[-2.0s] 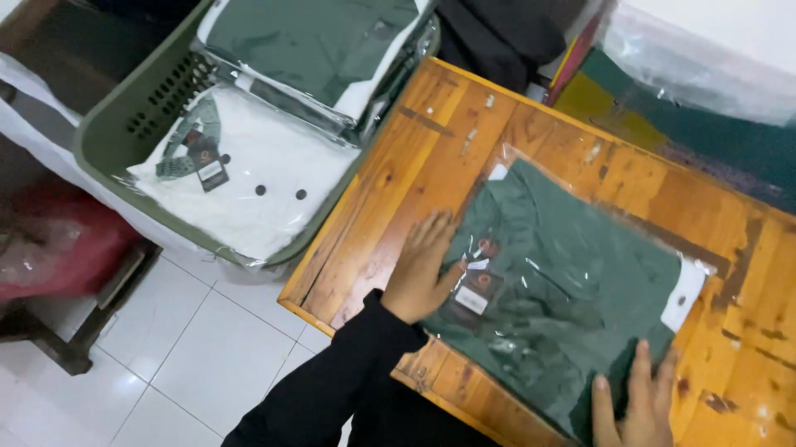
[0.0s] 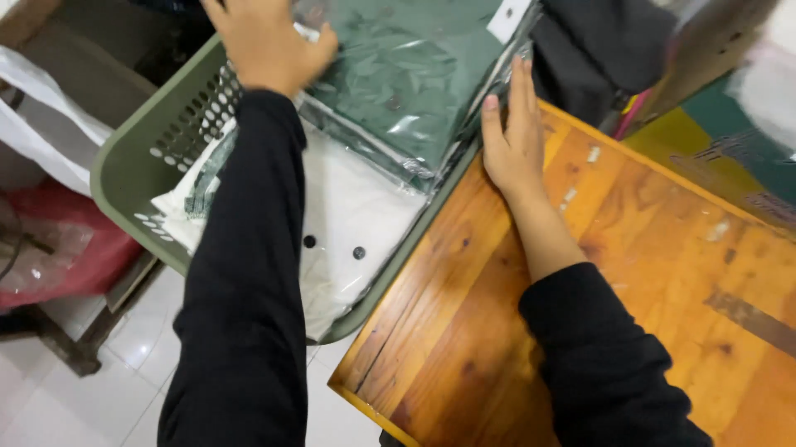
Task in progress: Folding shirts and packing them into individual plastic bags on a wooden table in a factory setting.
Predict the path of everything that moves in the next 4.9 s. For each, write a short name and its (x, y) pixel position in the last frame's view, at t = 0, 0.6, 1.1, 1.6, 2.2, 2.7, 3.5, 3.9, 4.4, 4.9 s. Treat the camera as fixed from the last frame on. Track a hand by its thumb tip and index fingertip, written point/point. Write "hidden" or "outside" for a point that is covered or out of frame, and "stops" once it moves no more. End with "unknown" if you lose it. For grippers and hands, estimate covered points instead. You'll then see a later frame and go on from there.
green shirt in clear packaging: (400, 68) (358, 33) stops
navy and grey polo shirt: hidden hidden outside outside outside outside outside (692, 389) (695, 381) (690, 352)
clear plastic bag with white sticker: hidden hidden outside outside outside outside outside (718, 402) (723, 394) (721, 367)
right hand: (490, 101)/(512, 61) (749, 401)/(774, 352) outside outside outside outside outside (787, 400)/(779, 369) outside outside

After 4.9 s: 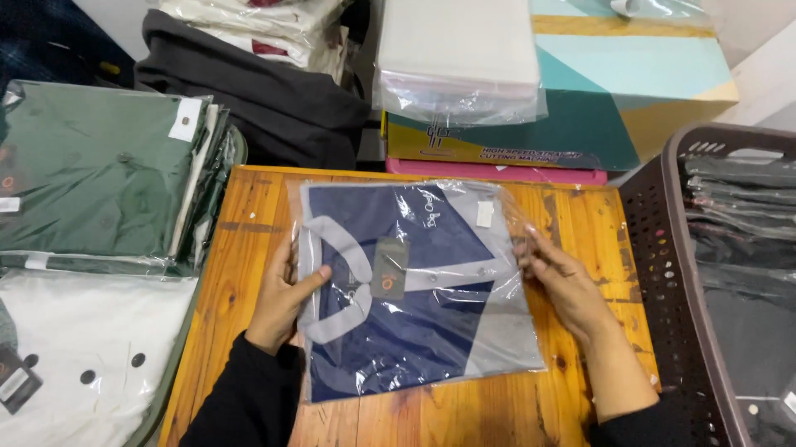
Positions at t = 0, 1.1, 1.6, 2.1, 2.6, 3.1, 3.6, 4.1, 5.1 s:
navy and grey polo shirt: (417, 286) (418, 281) (419, 281) (541, 274) (534, 280) stops
clear plastic bag with white sticker: (417, 286) (421, 283) (417, 285) (312, 282) (284, 269) (387, 209) (471, 241) (470, 259) hidden
left hand: (325, 267)/(304, 229) (345, 285)/(334, 242) (305, 258)/(299, 268) (173, 254)/(185, 253) (168, 260)/(154, 218) (315, 280)/(347, 256) (360, 306)/(340, 263) (235, 265)/(324, 241) (361, 299)/(381, 274)
right hand: (537, 264)/(534, 226) (543, 289)/(539, 274) (502, 280)/(514, 276) (625, 268)/(644, 253) (475, 321)/(480, 286) (519, 307)/(473, 263) (642, 372)/(563, 262) (566, 271)/(555, 254) (543, 244)/(544, 234)

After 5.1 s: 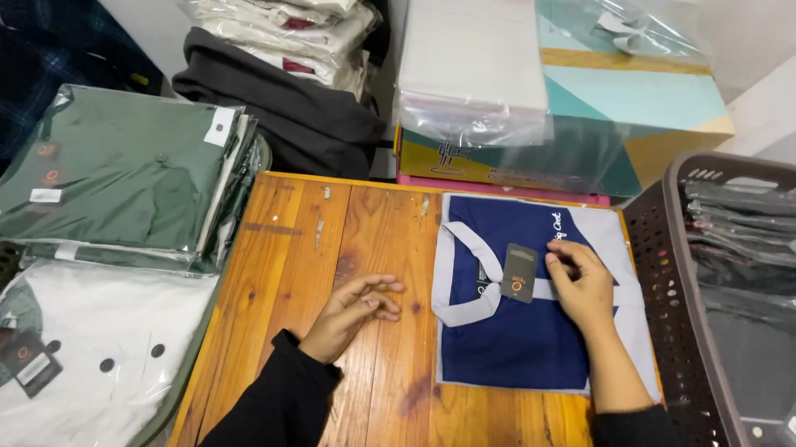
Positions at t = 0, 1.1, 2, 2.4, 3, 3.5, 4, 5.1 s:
clear plastic bag with adhesive strip: hidden (474, 67) (472, 77) (477, 97) (461, 339) (377, 354) (393, 335) (320, 322)
left hand: (377, 298)/(396, 276) (418, 134)/(399, 135) (417, 129)/(407, 140) (405, 148)/(401, 144) (310, 306)/(323, 308) (262, 293)/(269, 261) (326, 380)/(318, 353) (421, 310)/(407, 264)
right hand: (550, 257)/(551, 247) (536, 148)/(539, 162) (543, 147)/(544, 152) (550, 160)/(549, 167) (500, 405)/(493, 413) (483, 359)/(482, 313) (476, 365)/(477, 319) (481, 248)/(484, 221)

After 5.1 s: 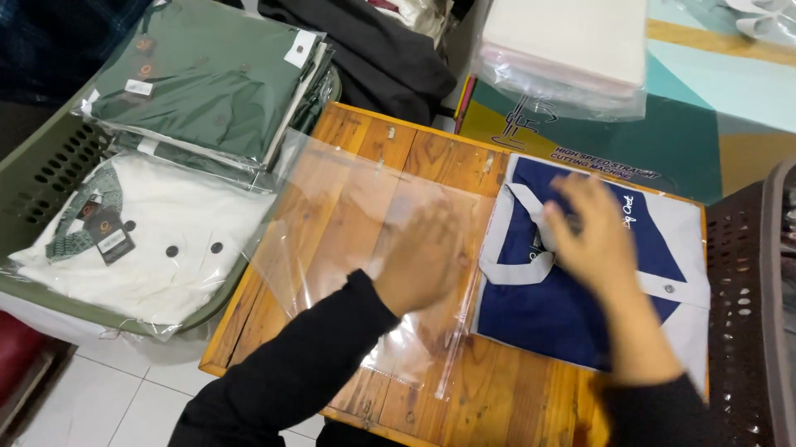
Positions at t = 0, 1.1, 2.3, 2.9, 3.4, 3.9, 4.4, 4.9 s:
navy and grey polo shirt: (591, 267) (584, 312) (584, 312) (584, 312) (584, 312) (590, 318) (593, 353) (590, 353)
clear plastic bag with adhesive strip: (367, 255) (360, 244) (377, 194) (399, 192) (397, 203) (394, 193) (398, 197) (397, 190)
left hand: (467, 263)/(462, 215) (465, 269)/(458, 222) (286, 173)/(283, 114) (311, 160)/(298, 130) (423, 238)/(419, 193) (472, 281)/(470, 225) (449, 268)/(465, 237) (450, 261)/(470, 233)
right hand: (544, 212)/(552, 186) (464, 252)/(482, 262) (401, 289)/(392, 305) (408, 259)/(392, 266) (445, 306)/(436, 273) (554, 231)/(563, 205) (550, 263)/(549, 255) (549, 263)/(546, 255)

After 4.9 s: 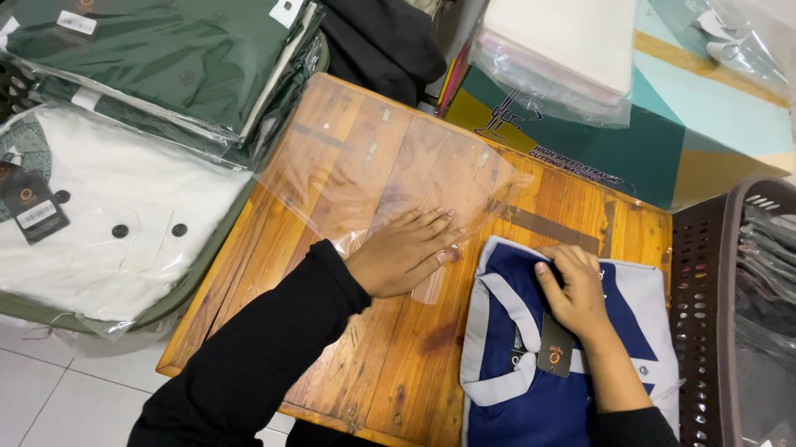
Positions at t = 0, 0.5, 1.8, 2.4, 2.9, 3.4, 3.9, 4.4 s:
navy and grey polo shirt: (570, 354) (549, 337) (563, 306) (561, 300) (547, 306) (540, 304) (541, 291) (537, 280)
clear plastic bag with adhesive strip: (392, 180) (399, 185) (422, 176) (488, 235) (489, 236) (474, 213) (474, 208) (525, 231)
left hand: (445, 259)/(464, 231) (449, 276)/(471, 239) (418, 294)/(427, 273) (438, 297)/(453, 275) (421, 283)/(438, 250) (418, 287)/(432, 266) (429, 286)/(420, 284) (424, 279)/(415, 274)
right hand: (538, 265)/(535, 257) (515, 226)/(516, 220) (462, 335)/(458, 316) (438, 315)/(433, 292) (433, 357)/(431, 336) (428, 341)/(426, 317) (445, 307)/(442, 284) (417, 289)/(419, 270)

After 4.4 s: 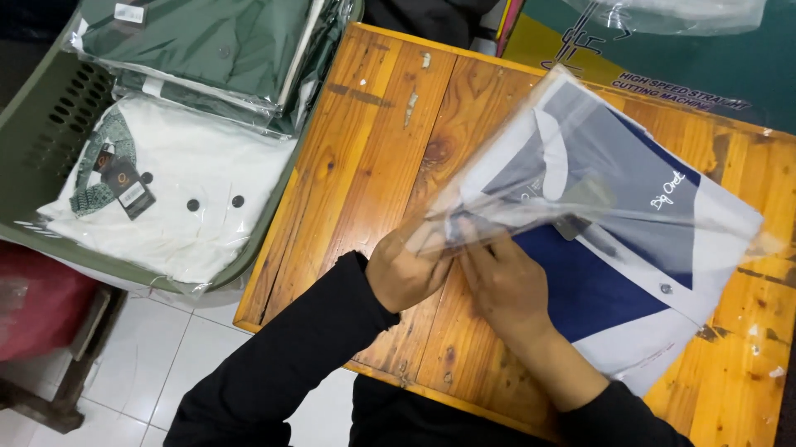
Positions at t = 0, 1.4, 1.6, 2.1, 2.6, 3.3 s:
navy and grey polo shirt: (603, 236) (601, 247) (605, 243) (590, 267) (585, 284) (585, 284)
clear plastic bag with adhesive strip: (585, 180) (442, 97) (452, 83) (402, 99) (403, 197) (364, 257)
left hand: (464, 240)/(455, 234) (327, 174)/(350, 139) (429, 194)/(428, 136) (424, 217)/(393, 201) (421, 305)/(430, 282) (432, 385)/(432, 304)
right hand: (462, 249)/(464, 229) (439, 257)/(441, 231) (437, 256)/(440, 229) (455, 339)/(447, 314) (473, 222)/(445, 177) (351, 221)/(322, 174)

